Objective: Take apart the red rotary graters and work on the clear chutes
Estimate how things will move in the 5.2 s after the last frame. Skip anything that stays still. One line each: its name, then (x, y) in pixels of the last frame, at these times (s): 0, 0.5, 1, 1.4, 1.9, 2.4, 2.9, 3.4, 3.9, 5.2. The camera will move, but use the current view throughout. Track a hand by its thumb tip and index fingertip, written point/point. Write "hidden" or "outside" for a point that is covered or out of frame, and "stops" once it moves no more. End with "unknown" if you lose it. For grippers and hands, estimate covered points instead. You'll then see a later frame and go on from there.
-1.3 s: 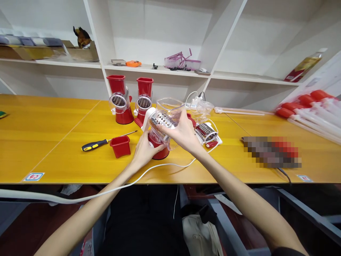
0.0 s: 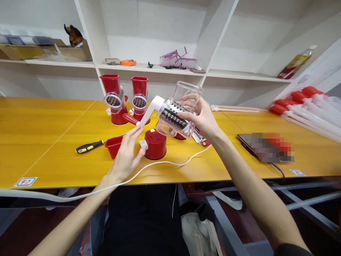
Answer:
clear plastic chute housing: (181, 110) (191, 110) (198, 118) (200, 121) (193, 127) (194, 117) (195, 121) (198, 121) (196, 121) (155, 118)
white crank with red grip: (145, 117) (149, 122) (148, 149) (151, 150) (146, 145) (109, 120) (132, 138) (137, 140) (139, 154) (139, 154)
metal grater drum: (175, 117) (179, 121) (180, 128) (183, 132) (184, 137) (190, 127) (188, 131) (186, 132) (187, 131) (179, 141)
left hand: (146, 145)/(144, 129) (157, 118)/(157, 110) (152, 113)/(151, 141) (152, 132)/(153, 152) (146, 129)/(147, 146) (117, 110)/(115, 120) (135, 132)/(127, 136) (134, 138)/(133, 138) (158, 124)/(156, 119) (154, 126)/(141, 117)
right hand: (177, 115)/(182, 102) (186, 120)/(179, 101) (188, 129)/(173, 101) (192, 132)/(178, 104) (187, 134)/(174, 114) (197, 118)/(188, 113) (196, 122)/(187, 115) (193, 124)/(186, 116) (194, 123)/(186, 116) (179, 140)/(185, 139)

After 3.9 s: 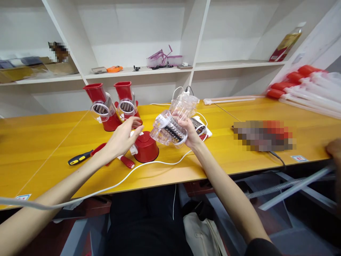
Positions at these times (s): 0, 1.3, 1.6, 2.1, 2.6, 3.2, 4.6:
clear plastic chute housing: (174, 121) (127, 124) (127, 124) (155, 106) (146, 116) (143, 121) (143, 121)
metal grater drum: (174, 131) (170, 141) stops
red round grater base: (145, 148) (145, 148) (145, 148) (145, 148) (142, 149) (141, 148) (138, 145)
left hand: (142, 127)/(141, 122) (133, 131)/(122, 123) (138, 133)/(125, 121) (153, 130)/(140, 106) (146, 153)/(140, 130) (145, 155)/(137, 134) (108, 100)/(89, 91)
right hand: (177, 122)/(172, 115) (167, 140)/(176, 138) (168, 141)/(177, 132) (160, 119)/(170, 101) (145, 124)/(156, 113) (140, 127)/(153, 119) (117, 98)/(125, 78)

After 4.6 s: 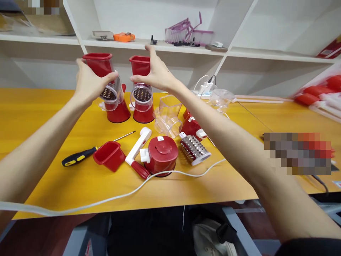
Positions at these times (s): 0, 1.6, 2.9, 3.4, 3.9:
white crank with red grip: (136, 151) (136, 151) (117, 75) (171, 195) (169, 175)
assembled red rotary grater: (109, 89) (82, 85) stops
assembled red rotary grater: (142, 90) (122, 90) stops
left hand: (117, 80)/(90, 64) (84, 88)/(84, 84) (146, 116)/(129, 84) (190, 186)/(178, 176) (179, 188)/(168, 168)
right hand: (131, 79)/(144, 48) (129, 80)/(134, 68) (180, 236)/(169, 231) (191, 207)/(157, 169) (165, 188)/(164, 165)

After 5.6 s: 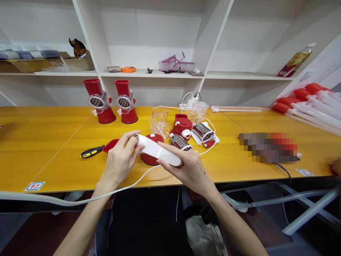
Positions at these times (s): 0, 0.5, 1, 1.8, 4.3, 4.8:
red food pusher: (110, 146) (110, 146) (110, 146) (110, 146) (117, 148) (116, 142)
white crank with red grip: (157, 151) (161, 153) (160, 152) (153, 156) (139, 124) (138, 128)
left hand: (142, 145)/(136, 148) (143, 146)/(146, 146) (147, 146)/(135, 147) (139, 142)/(136, 149) (124, 150)/(114, 137) (120, 146)/(116, 135)
right hand: (159, 160)/(158, 143) (162, 161)/(162, 145) (164, 162)/(163, 146) (155, 165)/(157, 149) (147, 135)/(146, 127) (125, 144)/(126, 141)

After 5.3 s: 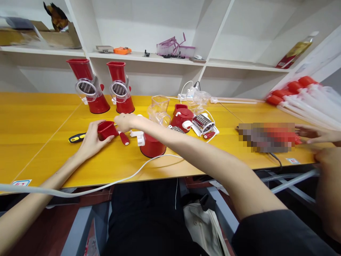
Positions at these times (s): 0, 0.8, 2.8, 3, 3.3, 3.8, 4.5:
red food pusher: (107, 130) (100, 125) stops
clear plastic chute housing: (159, 110) (159, 110) (141, 134) (143, 137) (146, 140) (157, 142) (151, 136)
left hand: (114, 136)/(106, 122) (92, 119)/(95, 121) unknown

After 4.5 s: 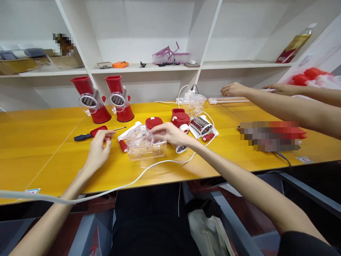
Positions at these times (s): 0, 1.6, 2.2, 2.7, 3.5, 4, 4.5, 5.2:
red food pusher: (99, 132) (99, 132) (99, 132) (99, 137) (132, 147) stops
clear plastic chute housing: (145, 143) (151, 145) (151, 145) (151, 145) (151, 145) (153, 145) (155, 144) (152, 144)
black and yellow screwdriver: (86, 137) (135, 80) (187, 144) (188, 140) (209, 117) (257, 65) (242, 68) (172, 64)
left hand: (109, 138)/(114, 132) (120, 125)/(115, 104) (137, 144)/(134, 125) (106, 137)/(95, 139) (138, 154)/(131, 136) (150, 153)/(148, 125) (161, 158)/(156, 123) (163, 154)/(153, 129)
right hand: (150, 138)/(147, 137) (154, 90)/(151, 80) (182, 147)/(181, 140) (183, 147)/(183, 136) unknown

